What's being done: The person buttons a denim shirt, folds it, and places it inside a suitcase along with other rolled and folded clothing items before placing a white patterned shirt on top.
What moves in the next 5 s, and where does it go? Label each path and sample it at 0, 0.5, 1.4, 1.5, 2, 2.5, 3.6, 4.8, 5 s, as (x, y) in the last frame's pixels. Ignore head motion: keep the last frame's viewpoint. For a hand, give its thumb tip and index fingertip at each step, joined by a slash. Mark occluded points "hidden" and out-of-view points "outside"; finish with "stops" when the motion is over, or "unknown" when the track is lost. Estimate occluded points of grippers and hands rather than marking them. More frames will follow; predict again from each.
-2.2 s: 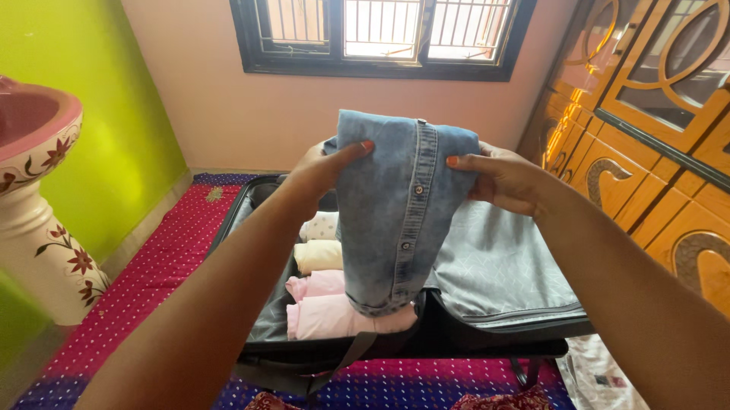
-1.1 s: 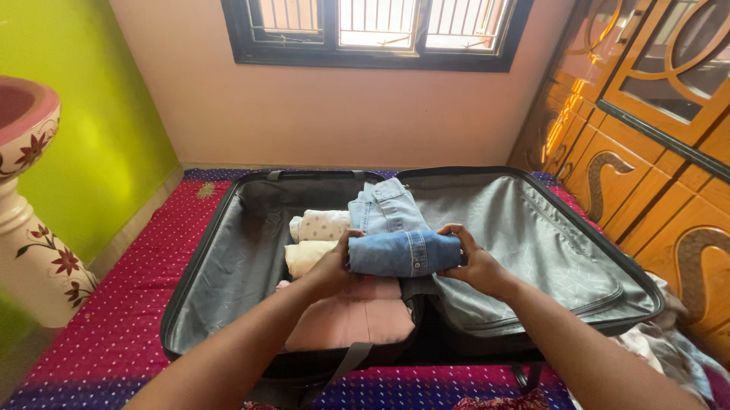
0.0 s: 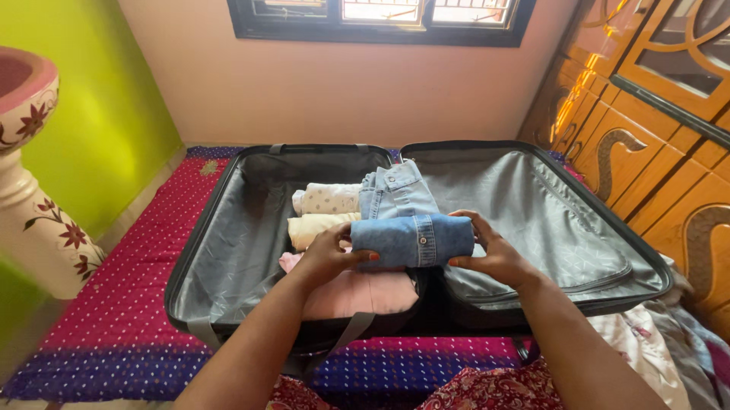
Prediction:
blue denim shirt: (411, 235) (412, 239) (413, 242) (414, 244) (416, 247) (417, 245) (393, 211) (387, 243) (387, 244)
left hand: (374, 259)/(367, 235) (371, 246)/(361, 224) (378, 283)/(368, 205) (376, 290)/(378, 214) (378, 277)/(376, 225) (380, 275)/(379, 226) (377, 216)/(375, 210) (369, 237)/(381, 220) (371, 239)/(383, 222)
right hand: (450, 264)/(450, 219) (457, 251)/(455, 225) (461, 230)/(450, 241) (460, 230)/(448, 241) (466, 228)/(453, 238) (449, 235)/(436, 219) (391, 206)/(413, 189) (393, 219)/(394, 185) (397, 221)/(388, 203)

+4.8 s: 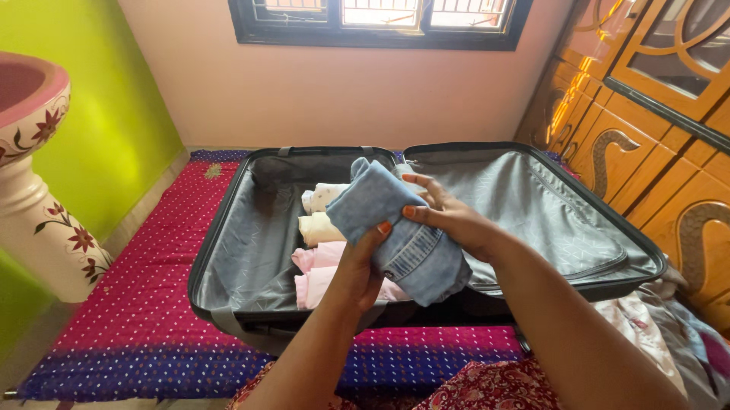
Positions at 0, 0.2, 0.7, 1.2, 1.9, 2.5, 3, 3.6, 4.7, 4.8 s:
blue denim shirt: (399, 233) (399, 235) (399, 214) (401, 214) (348, 154) (347, 178) (351, 180) (352, 184) (351, 173) (351, 173)
left hand: (383, 227)/(393, 213) (385, 229)/(394, 215) (378, 204)/(388, 190) (361, 207)/(347, 184) (367, 223)/(351, 197) (368, 223)/(357, 195) (367, 223)/(360, 196) stops
right hand: (406, 210)/(405, 180) (410, 211)/(398, 197) (410, 219)/(407, 192) (410, 210)/(406, 199) (354, 169)/(348, 133) (353, 191)/(340, 165) (354, 190)/(343, 167) (345, 178)/(343, 170) (426, 252)/(420, 223) (430, 260)/(430, 229)

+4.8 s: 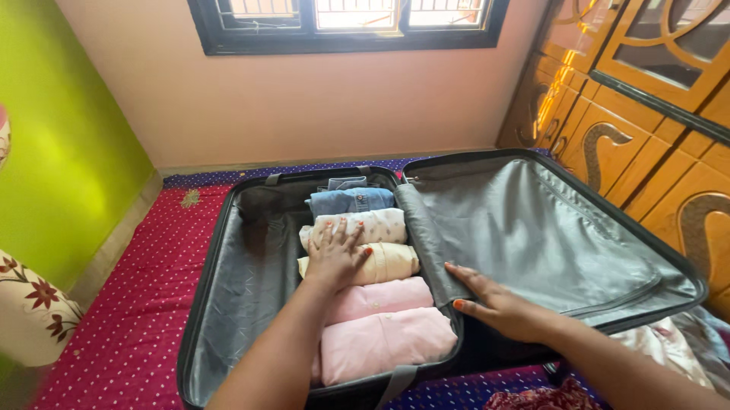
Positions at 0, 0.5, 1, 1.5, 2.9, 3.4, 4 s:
white patterned shirt: (659, 348) (659, 348) (659, 348) (659, 348) (659, 348) (672, 399) (672, 404)
left hand: (369, 252)/(360, 226) (358, 250)/(348, 224) (353, 255)/(346, 228) (390, 223)/(376, 212) (498, 257)/(480, 256) (505, 257)/(486, 256) (505, 257)/(484, 258)
right hand: (456, 304)/(449, 264) (440, 296)/(439, 262) (438, 306)/(444, 269) (432, 306)/(440, 266) (695, 313)/(694, 308) (619, 328)/(622, 334) (632, 327)/(631, 334)

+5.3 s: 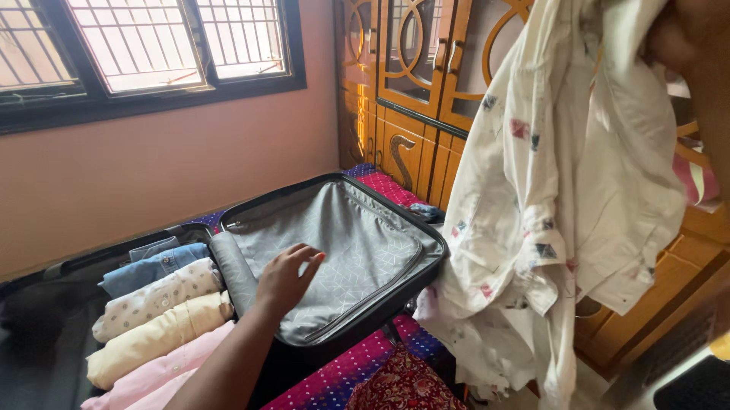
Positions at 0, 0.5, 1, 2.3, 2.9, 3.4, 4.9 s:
white patterned shirt: (559, 211) (515, 197) (442, 196) (177, 345) (219, 294) (209, 306) (163, 331)
left hand: (326, 256)/(324, 256) (423, 242)/(438, 233) (198, 104)/(225, 133) (57, 18)/outside outside outside unknown

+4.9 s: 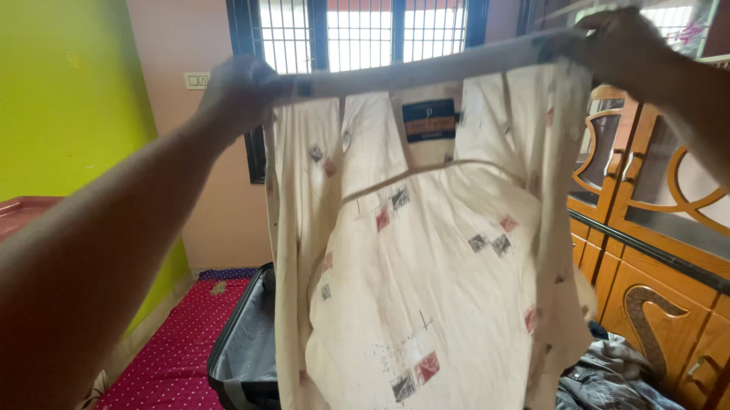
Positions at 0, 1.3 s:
white patterned shirt: (431, 245) (401, 294)
left hand: (291, 83)/(278, 94) (333, 177)/(326, 180)
right hand: (547, 57)/(563, 60) (443, 175)/(450, 183)

